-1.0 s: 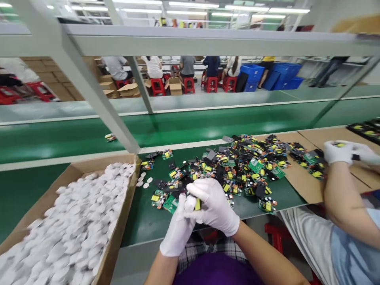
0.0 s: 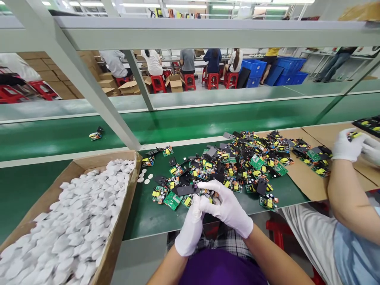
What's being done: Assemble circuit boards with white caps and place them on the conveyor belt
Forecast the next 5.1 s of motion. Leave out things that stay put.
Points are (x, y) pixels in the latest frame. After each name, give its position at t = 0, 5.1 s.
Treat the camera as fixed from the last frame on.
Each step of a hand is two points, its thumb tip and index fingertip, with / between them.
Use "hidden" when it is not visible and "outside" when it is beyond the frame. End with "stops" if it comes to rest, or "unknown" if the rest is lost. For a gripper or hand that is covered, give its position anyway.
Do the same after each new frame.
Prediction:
circuit board with black flap: (206, 196) (233, 198)
left hand: (205, 194)/(208, 196) (228, 199)/(228, 212)
right hand: (198, 205)/(197, 188) (221, 215)/(219, 189)

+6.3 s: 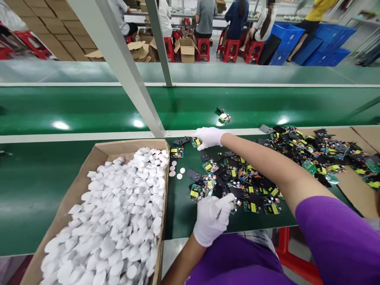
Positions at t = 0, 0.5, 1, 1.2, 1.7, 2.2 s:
circuit board with black flap: hidden (213, 197) (191, 195) (189, 206) (188, 209) (188, 213)
left hand: (227, 205)/(232, 197) (221, 200)/(217, 189) (182, 197)/(188, 192) (177, 206)/(185, 192) (183, 209)/(184, 197) (183, 212)/(191, 200)
right hand: (199, 147)/(195, 137) (222, 187)/(215, 166) (216, 184)/(207, 176) (207, 184)/(197, 182) (160, 185)/(160, 185) (162, 187)/(160, 179)

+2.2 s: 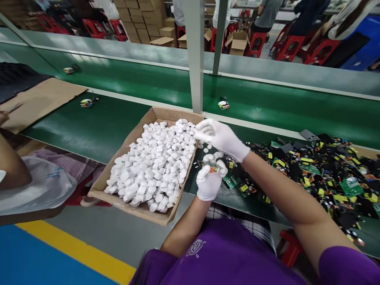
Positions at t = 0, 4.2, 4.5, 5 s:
circuit board with black flap: (212, 167) (290, 189) (287, 180) (283, 184)
round white cap: (197, 131) (296, 196) (289, 178) (289, 182)
right hand: (197, 141)/(197, 136) (291, 190)/(290, 188) (284, 197)/(299, 173) (284, 195)/(294, 189)

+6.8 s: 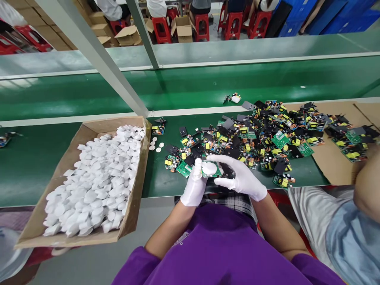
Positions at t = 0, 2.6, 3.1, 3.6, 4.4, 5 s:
circuit board with black flap: (211, 169) (217, 176) (218, 178) (217, 181) (217, 178) (214, 167)
left hand: (198, 156)/(214, 167) (212, 170)/(220, 172) (212, 168)/(222, 167) (211, 168)/(224, 170) (212, 165)/(219, 168) (213, 169)/(220, 170)
right hand: (212, 182)/(208, 161) (208, 182)/(210, 164) (211, 182)/(212, 170) (211, 188)/(213, 178) (212, 182)/(212, 172) (215, 184)/(216, 147)

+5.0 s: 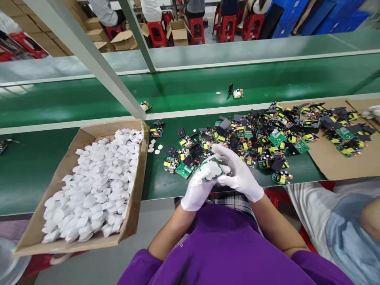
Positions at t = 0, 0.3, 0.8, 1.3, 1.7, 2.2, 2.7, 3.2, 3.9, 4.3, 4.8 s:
circuit board with black flap: (213, 167) (213, 171) (200, 175) (157, 179) (154, 182) (157, 183) (148, 183) (159, 180) (197, 166) (193, 165) (191, 165)
round white cap: hidden hidden hidden hidden hidden hidden (98, 141) (157, 170) hidden hidden hidden
left hand: (211, 168)/(218, 170) (210, 164)/(218, 180) (207, 173)/(213, 186) (165, 177)/(166, 172) (160, 177)/(168, 170) (159, 180)/(170, 170) (141, 179)/(162, 170) (147, 169)/(165, 172) (188, 160)/(191, 147) (200, 173)/(190, 149) (196, 169)/(190, 151)
right hand: (213, 183)/(214, 147) (206, 174)/(201, 165) (212, 172)/(200, 167) (148, 158)/(138, 153) (120, 143)/(111, 139) (118, 147)/(106, 148) (100, 146)/(96, 140) (175, 183)/(165, 178) (208, 167)/(204, 157) (206, 164)/(204, 153) (202, 175)/(195, 167)

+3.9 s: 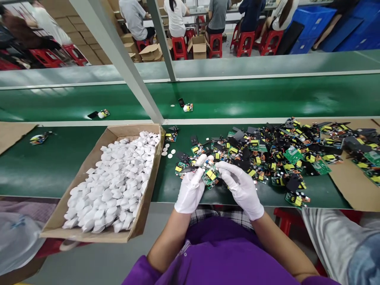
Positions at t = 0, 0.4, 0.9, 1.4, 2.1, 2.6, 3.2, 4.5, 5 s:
left hand: (204, 167)/(206, 155) (213, 182)/(205, 156) (209, 177)/(204, 158) (212, 174)/(214, 164) (212, 176)/(206, 160) (216, 179)/(210, 160) (209, 174)/(210, 164) (204, 170)/(211, 180) (212, 172)/(211, 179)
right hand: (221, 176)/(218, 165) (220, 173)/(219, 162) (215, 184)/(210, 174) (216, 179)/(213, 168) (213, 177)/(214, 172) (214, 174)/(220, 168) (209, 182)/(212, 167) (206, 185)/(206, 175) (206, 184)/(206, 165)

